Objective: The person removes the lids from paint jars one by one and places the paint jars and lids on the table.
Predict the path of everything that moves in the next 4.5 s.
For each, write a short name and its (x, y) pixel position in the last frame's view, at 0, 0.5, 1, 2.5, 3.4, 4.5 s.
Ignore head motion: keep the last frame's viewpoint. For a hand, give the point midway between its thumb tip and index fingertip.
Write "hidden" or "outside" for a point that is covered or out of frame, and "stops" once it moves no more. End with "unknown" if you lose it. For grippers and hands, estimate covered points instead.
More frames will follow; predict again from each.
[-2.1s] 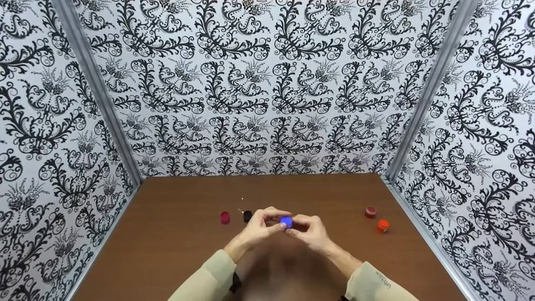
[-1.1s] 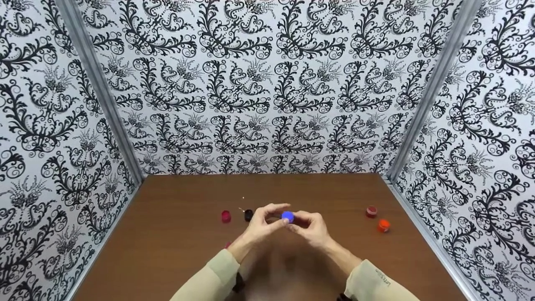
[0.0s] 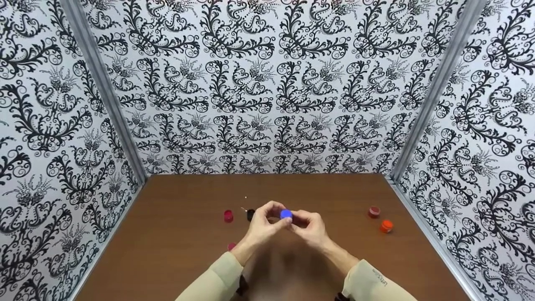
blue paint jar: (288, 218) (289, 215) (291, 212) (280, 205) (280, 207) (278, 214)
blue jar lid: (286, 214) (283, 210) (275, 210) (267, 231) (266, 239) (267, 241)
left hand: (290, 217) (287, 214) (279, 213) (271, 235) (267, 243) (268, 245)
right hand: (288, 223) (289, 220) (291, 216) (279, 210) (280, 213) (278, 219)

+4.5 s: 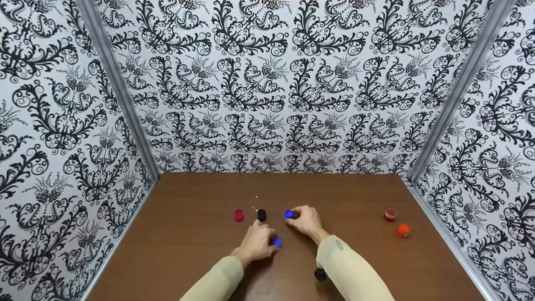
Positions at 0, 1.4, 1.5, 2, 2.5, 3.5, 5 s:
orange paint jar: (403, 233) (403, 233) (403, 233) (403, 233) (403, 233) (403, 232) (388, 221)
orange jar lid: (404, 228) (404, 228) (404, 228) (404, 228) (404, 228) (404, 229) (388, 217)
left hand: (279, 246) (290, 240) (292, 240) (299, 243) (306, 245) (320, 249) (325, 242)
right hand: (289, 220) (328, 211) (333, 212) (355, 215) (375, 217) (402, 230) (387, 222)

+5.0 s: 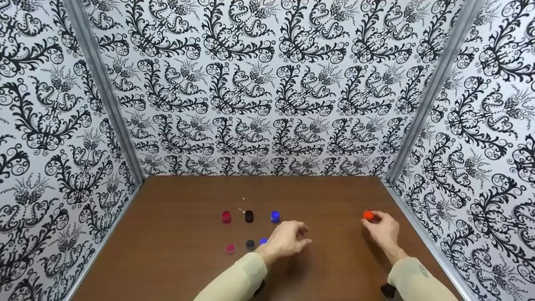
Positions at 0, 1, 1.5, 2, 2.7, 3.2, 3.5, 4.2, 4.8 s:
orange paint jar: (369, 218) (339, 218) (328, 221) (312, 220) (301, 223) (298, 223) (296, 226) (294, 228) (291, 220)
orange jar lid: (369, 215) (339, 214) (328, 217) (312, 216) (301, 219) (297, 219) (296, 222) (293, 224) (291, 217)
left hand: (311, 240) (312, 229) (312, 224) (308, 220) (303, 222) (302, 223) (301, 226) (298, 229) (296, 221)
right hand: (368, 220) (338, 218) (326, 222) (311, 222) (302, 226) (297, 228) (295, 231) (293, 232) (291, 223)

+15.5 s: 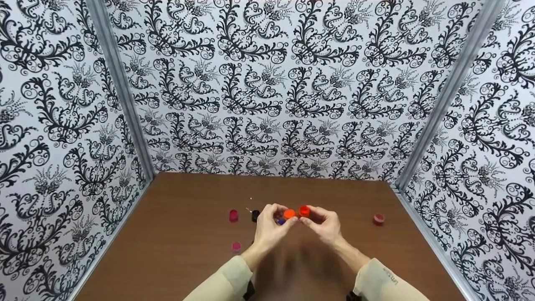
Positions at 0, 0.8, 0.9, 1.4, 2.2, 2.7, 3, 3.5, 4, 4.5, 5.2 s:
orange jar lid: (289, 214) (289, 220) (289, 221) (290, 228) (293, 240) (295, 242) (295, 244) (295, 244) (295, 245) (295, 244) (299, 245)
left hand: (294, 217) (294, 224) (294, 225) (295, 233) (294, 246) (295, 249) (296, 249) (295, 249) (295, 250) (294, 248) (302, 244)
right hand: (304, 216) (309, 215) (309, 214) (308, 215) (310, 219) (310, 220) (310, 220) (310, 222) (312, 222) (322, 221) (346, 222)

